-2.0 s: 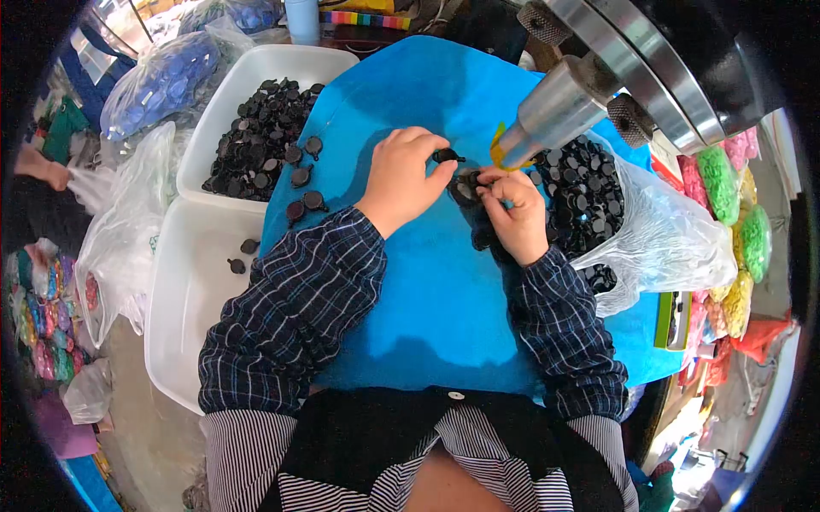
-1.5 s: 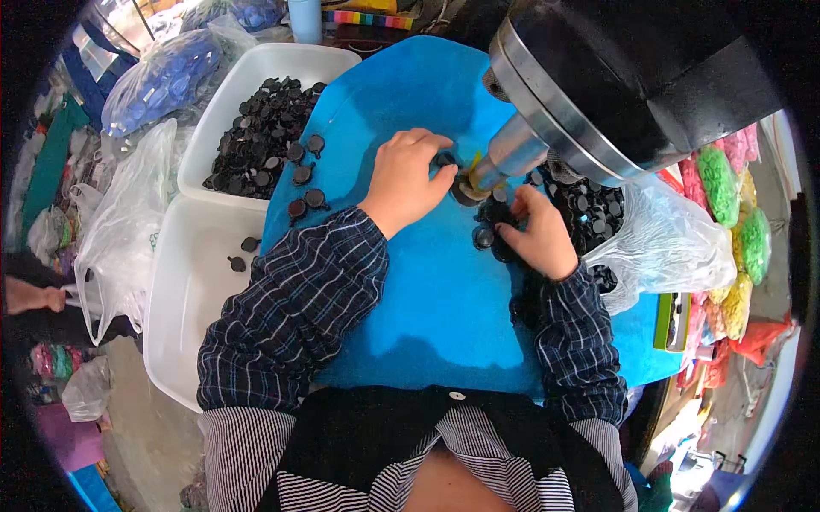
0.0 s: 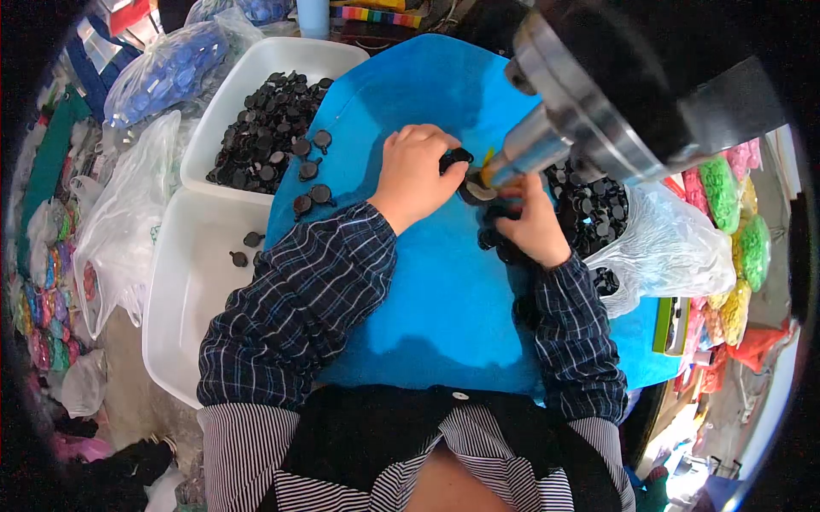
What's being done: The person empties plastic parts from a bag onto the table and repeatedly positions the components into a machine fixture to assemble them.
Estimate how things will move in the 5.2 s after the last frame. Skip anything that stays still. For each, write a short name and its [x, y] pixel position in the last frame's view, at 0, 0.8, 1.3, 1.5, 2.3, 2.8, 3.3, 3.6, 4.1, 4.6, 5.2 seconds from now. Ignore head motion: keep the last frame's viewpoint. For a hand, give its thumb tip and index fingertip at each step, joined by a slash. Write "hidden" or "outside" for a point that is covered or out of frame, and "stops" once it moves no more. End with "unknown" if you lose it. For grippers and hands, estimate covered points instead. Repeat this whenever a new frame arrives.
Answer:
black round plastic part: hidden hidden [495, 189] [474, 174] hidden hidden hidden hidden hidden hidden hidden
black round plastic part: hidden hidden hidden hidden hidden hidden hidden [493, 223] [472, 186] hidden hidden
left hand: [459, 168]/[454, 152] [459, 169]/[455, 152] [469, 188]/[467, 171] [450, 168]/[445, 152] [450, 174]/[445, 155] [454, 178]/[451, 159] [444, 172]/[441, 153] [443, 177]/[442, 157] [448, 180]/[446, 160] [445, 179]/[444, 160] [447, 173]/[443, 156]
right hand: [497, 212]/[505, 171] [506, 208]/[513, 195] [488, 204]/[500, 186] [473, 180]/[490, 167] [482, 188]/[506, 155] [495, 217]/[502, 196] [507, 217]/[512, 185] [507, 236]/[507, 209] [474, 198]/[484, 180] [492, 259]/[495, 240] [507, 235]/[516, 208]

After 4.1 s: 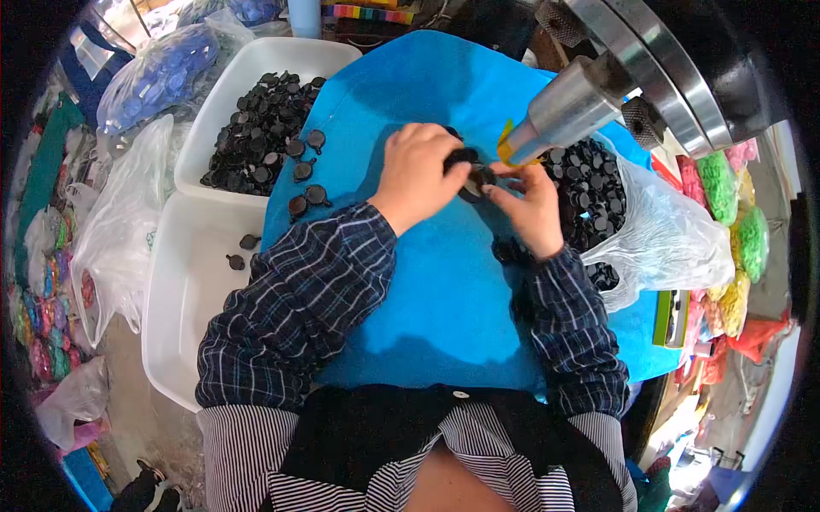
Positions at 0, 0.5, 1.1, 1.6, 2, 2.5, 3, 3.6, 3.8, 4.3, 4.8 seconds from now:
black round plastic part: hidden hidden hidden hidden hidden [512, 193] [500, 206] [497, 181] [487, 177] [473, 164] hidden
left hand: [462, 170]/[458, 150] [459, 169]/[456, 149] [460, 163]/[456, 146] [470, 169]/[466, 152] [460, 163]/[455, 146] [473, 175]/[472, 157] [476, 179]/[472, 161] [464, 163]/[456, 149] [464, 162]/[457, 147] [475, 171]/[473, 154] [462, 161]/[458, 145]
right hand: [486, 187]/[496, 170] [505, 249]/[508, 230] [521, 224]/[529, 197] [498, 190]/[524, 152] [538, 190]/[537, 165] [512, 205]/[517, 193] [505, 207]/[509, 194] [502, 179]/[509, 162] [505, 175]/[512, 157] [522, 199]/[530, 176] [521, 210]/[522, 187]

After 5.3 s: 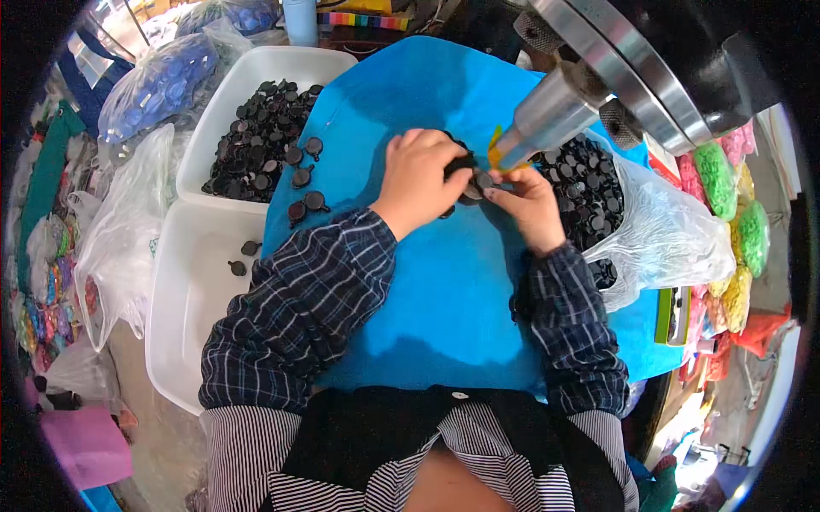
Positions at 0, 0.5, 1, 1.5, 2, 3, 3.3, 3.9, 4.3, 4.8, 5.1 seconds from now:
black round plastic part: hidden hidden hidden hidden hidden [494, 189] [466, 183] hidden hidden hidden hidden
black round plastic part: hidden hidden hidden hidden hidden hidden hidden hidden [496, 193] [471, 184] [467, 179]
left hand: [464, 178]/[459, 161] [455, 173]/[452, 157] [453, 173]/[450, 156] [470, 189]/[470, 171] [450, 168]/[444, 151] [465, 192]/[462, 171] [447, 178]/[441, 160] [448, 177]/[447, 159] [448, 184]/[445, 164] [449, 175]/[444, 156] [447, 174]/[443, 154]
right hand: [496, 196]/[504, 181] [535, 242]/[533, 219] [506, 209]/[513, 182] [503, 210]/[527, 170] [532, 172]/[532, 151] [500, 196]/[508, 184] [480, 198]/[481, 179] [501, 212]/[504, 194] [495, 204]/[502, 187] [485, 192]/[486, 179] [493, 200]/[495, 175]

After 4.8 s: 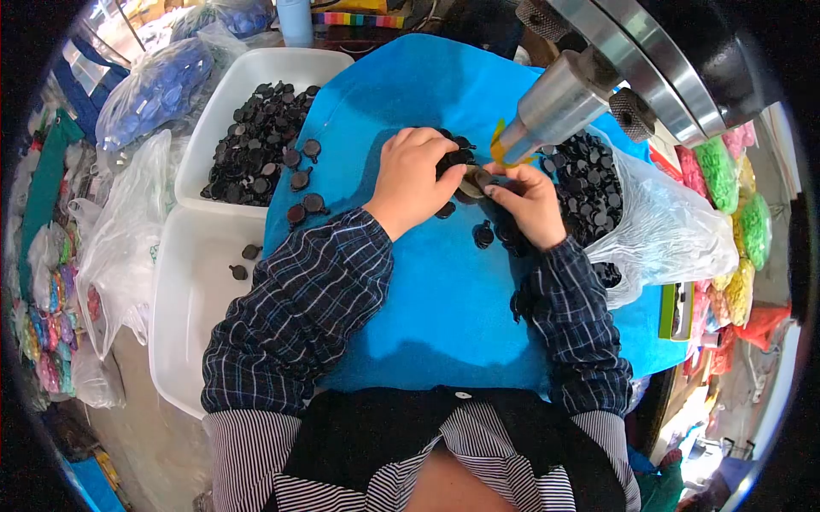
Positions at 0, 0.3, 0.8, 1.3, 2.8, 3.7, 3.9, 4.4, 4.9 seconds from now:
black round plastic part: [483, 236] [483, 236] [483, 236] [483, 236] [483, 236] [485, 227] [492, 201] [482, 172] hidden
right hand: [495, 186]/[497, 173] [503, 194]/[505, 169] [514, 198]/[516, 180] [529, 191]/[536, 170] [500, 206]/[505, 181] [486, 227]/[497, 205] [490, 211]/[502, 196] [510, 177]/[517, 147] [519, 193]/[526, 178]

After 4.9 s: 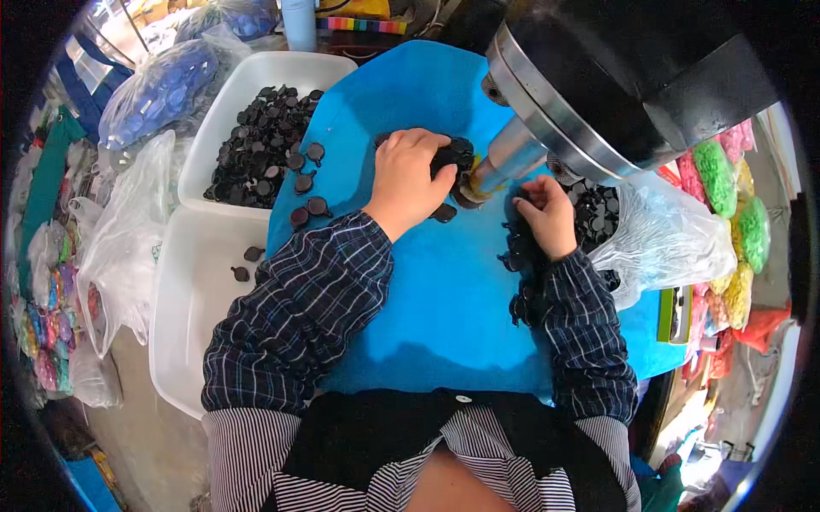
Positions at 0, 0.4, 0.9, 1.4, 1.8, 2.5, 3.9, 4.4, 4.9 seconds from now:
black round plastic part: hidden hidden hidden hidden hidden hidden hidden [500, 194] [475, 183]
left hand: [451, 169]/[447, 150] [461, 188]/[460, 168] [437, 176]/[433, 157] [461, 180]/[461, 161] [465, 180]/[460, 162] [452, 170]/[446, 151] [452, 172]/[447, 155] [463, 188]/[460, 171] [451, 172]/[445, 155]
right hand: [517, 202]/[525, 187] [491, 198]/[505, 175] [492, 220]/[489, 192] [501, 206]/[512, 186] [501, 196]/[510, 183] [503, 208]/[505, 189] [491, 221]/[503, 201] [518, 191]/[529, 185] [525, 211]/[525, 188]

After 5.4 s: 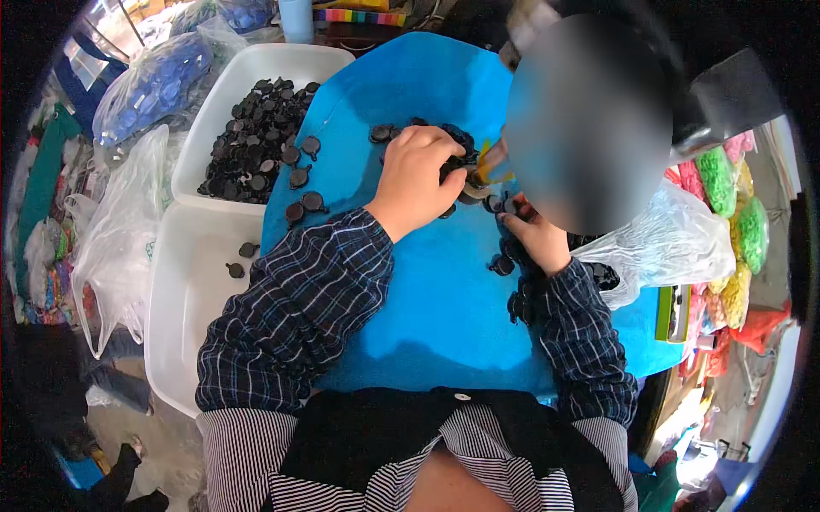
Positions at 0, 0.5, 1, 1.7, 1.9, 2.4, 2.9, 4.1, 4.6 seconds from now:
black round plastic part: hidden hidden hidden hidden hidden hidden hidden [535, 203] [490, 172]
left hand: [459, 173]/[457, 154] [466, 177]/[463, 157] [455, 170]/[451, 152] [455, 182]/[452, 163] [453, 155]/[448, 137] [478, 171]/[477, 153] [458, 153]/[452, 137] [462, 159]/[460, 138] [470, 162]/[464, 144]
right hand: [509, 215]/[519, 203] [501, 187]/[512, 165] [476, 190]/[489, 164] [482, 193]/[494, 165] [498, 187]/[508, 157] [521, 199]/[529, 178] [515, 221]/[521, 203] [528, 206]/[536, 192] [500, 172]/[508, 163]

